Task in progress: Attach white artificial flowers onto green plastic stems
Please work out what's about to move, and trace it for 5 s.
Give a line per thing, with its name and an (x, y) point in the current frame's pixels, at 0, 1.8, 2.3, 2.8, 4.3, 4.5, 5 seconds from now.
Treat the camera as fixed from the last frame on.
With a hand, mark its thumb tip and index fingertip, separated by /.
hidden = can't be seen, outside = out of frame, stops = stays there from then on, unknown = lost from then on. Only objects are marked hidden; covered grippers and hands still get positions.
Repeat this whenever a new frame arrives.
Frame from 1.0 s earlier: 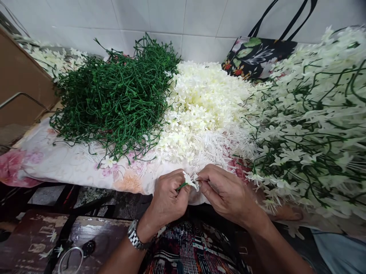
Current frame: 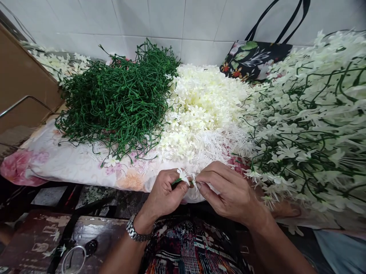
green plastic stem: hidden hidden (226, 162) (216, 175) (188, 173) (187, 173) (183, 171)
left hand: (188, 179)/(178, 195) (240, 162)/(245, 166) (203, 160)/(209, 169) (190, 176)/(209, 174) (193, 177)/(197, 180) (194, 177)/(199, 177) (197, 174)/(193, 181)

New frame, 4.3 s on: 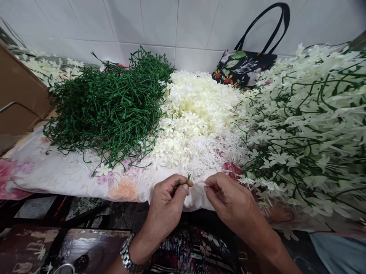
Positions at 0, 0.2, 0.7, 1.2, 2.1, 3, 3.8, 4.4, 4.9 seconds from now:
green plastic stem: (183, 181) (182, 181) (177, 180) (166, 177) (161, 171) (170, 179) (170, 181) (182, 192) (182, 192)
white artificial flower: hidden hidden hidden hidden (178, 170) (187, 183) (188, 185) (194, 189) (191, 188)
left hand: (188, 186)/(192, 189) (189, 185)/(194, 185) (191, 183)/(188, 190) (176, 177)/(181, 175) (172, 168)/(173, 176) (182, 180)/(184, 181) (181, 181)/(185, 184) (180, 192)/(194, 193) (178, 192)/(185, 204)
right hand: (211, 185)/(209, 192) (213, 186)/(210, 195) (197, 191)/(193, 188) (202, 186)/(199, 188) (195, 175)/(191, 180) (193, 181)/(191, 189) (192, 184)/(188, 185) (199, 183)/(192, 191) (197, 183)/(191, 191)

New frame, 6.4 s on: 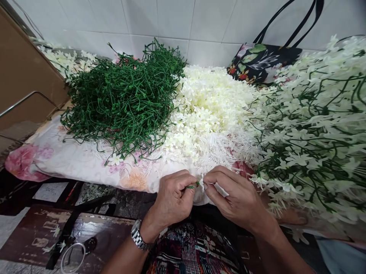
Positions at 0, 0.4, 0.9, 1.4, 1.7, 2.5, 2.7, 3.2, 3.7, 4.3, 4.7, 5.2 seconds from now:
green plastic stem: (193, 186) (194, 188) (194, 189) (190, 183) (189, 185) (181, 185) (178, 188) (181, 191) (181, 185) (195, 188) (189, 160) (178, 170)
white artificial flower: (202, 183) (201, 183) (200, 183) (201, 183) (199, 182) (197, 185) (197, 185) (198, 183) (206, 190) (201, 187) (198, 185) (186, 198)
left hand: (190, 185)/(195, 197) (190, 186)/(190, 197) (189, 187)/(192, 197) (194, 182)/(196, 195) (193, 181)/(196, 196) (192, 182)/(194, 193) (192, 182)/(197, 189) (192, 180)/(198, 190) (185, 175)/(196, 176) (195, 188)/(203, 196) (185, 160)/(192, 161) (183, 168)/(186, 177)
right hand: (209, 181)/(204, 188) (207, 181)/(202, 188) (204, 182)/(201, 189) (206, 182)/(201, 188) (205, 183)/(199, 189) (208, 185)/(201, 187) (208, 186)/(200, 190) (203, 182)/(200, 188) (214, 189)/(208, 188) (207, 190)/(202, 195) (213, 165)/(207, 166) (215, 168)/(208, 172)

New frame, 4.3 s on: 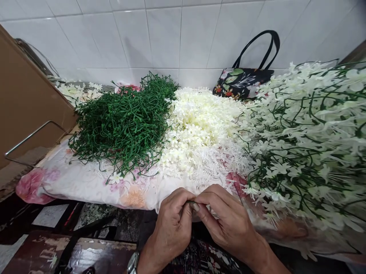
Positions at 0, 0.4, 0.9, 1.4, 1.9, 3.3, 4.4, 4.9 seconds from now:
green plastic stem: (189, 202) (184, 175) (174, 185) (172, 193) (170, 192) (175, 198) (179, 206) (174, 206)
white artificial flower: (196, 201) (194, 200) (182, 214) (181, 219) (179, 221) (186, 226) (186, 241) (183, 241)
white artificial flower: hidden hidden (187, 182) (185, 187) (183, 187) (187, 191) (193, 197) (189, 194)
left hand: (189, 202)/(198, 211) (180, 175)/(187, 175) (178, 183)/(181, 192) (177, 188)/(179, 199) (175, 187)/(176, 197) (177, 190)/(181, 198) (189, 194)/(192, 195) (188, 190)/(186, 195)
right hand: (199, 204)/(195, 209) (206, 178)/(201, 180) (208, 181)/(203, 186) (207, 185)/(201, 187) (200, 184)/(197, 188) (200, 194)/(195, 200) (200, 196)/(196, 204) (189, 207)/(190, 179)

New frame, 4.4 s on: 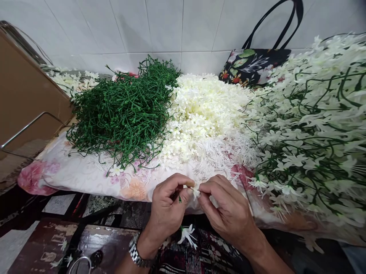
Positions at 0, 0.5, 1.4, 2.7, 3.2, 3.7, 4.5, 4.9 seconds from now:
green plastic stem: (180, 199) (175, 199) (191, 190) (193, 207) (193, 209) (192, 209) (189, 211) (189, 212)
white artificial flower: (188, 235) (185, 235) (201, 231) (204, 234) (204, 232) (203, 233) (194, 242) (197, 242)
white artificial flower: (195, 190) (191, 187) (203, 192) (202, 191) stops
left hand: (191, 187)/(195, 188) (190, 183)/(188, 188) (187, 192)/(201, 190) (193, 190)/(200, 197) (194, 190)/(201, 197) (194, 188)/(200, 196) (193, 188)/(199, 193) (194, 189)/(201, 197)
right hand: (203, 189)/(199, 197) (191, 200)/(193, 172) (210, 190)/(207, 195) (207, 190)/(203, 194) (205, 190)/(204, 195) stops

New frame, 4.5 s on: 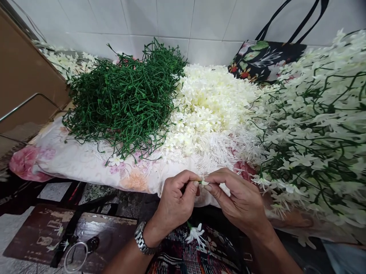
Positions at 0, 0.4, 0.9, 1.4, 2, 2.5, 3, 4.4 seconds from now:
white artificial flower: (196, 234) (199, 234) (202, 231) (193, 235) (185, 233) (185, 233) (191, 236) (193, 236)
left hand: (197, 181)/(202, 187) (197, 183)/(204, 191) (197, 183)/(202, 194) (199, 187)/(203, 193) (196, 189)/(196, 193) (198, 189)/(200, 193) (197, 186)/(204, 194) (196, 186)/(204, 194)
right hand: (209, 182)/(205, 185) (208, 183)/(206, 188) (206, 183)/(204, 188) (206, 184)/(206, 185) (208, 191)/(207, 186) (210, 186)/(205, 190) (212, 185)/(209, 190) (209, 187)/(206, 191)

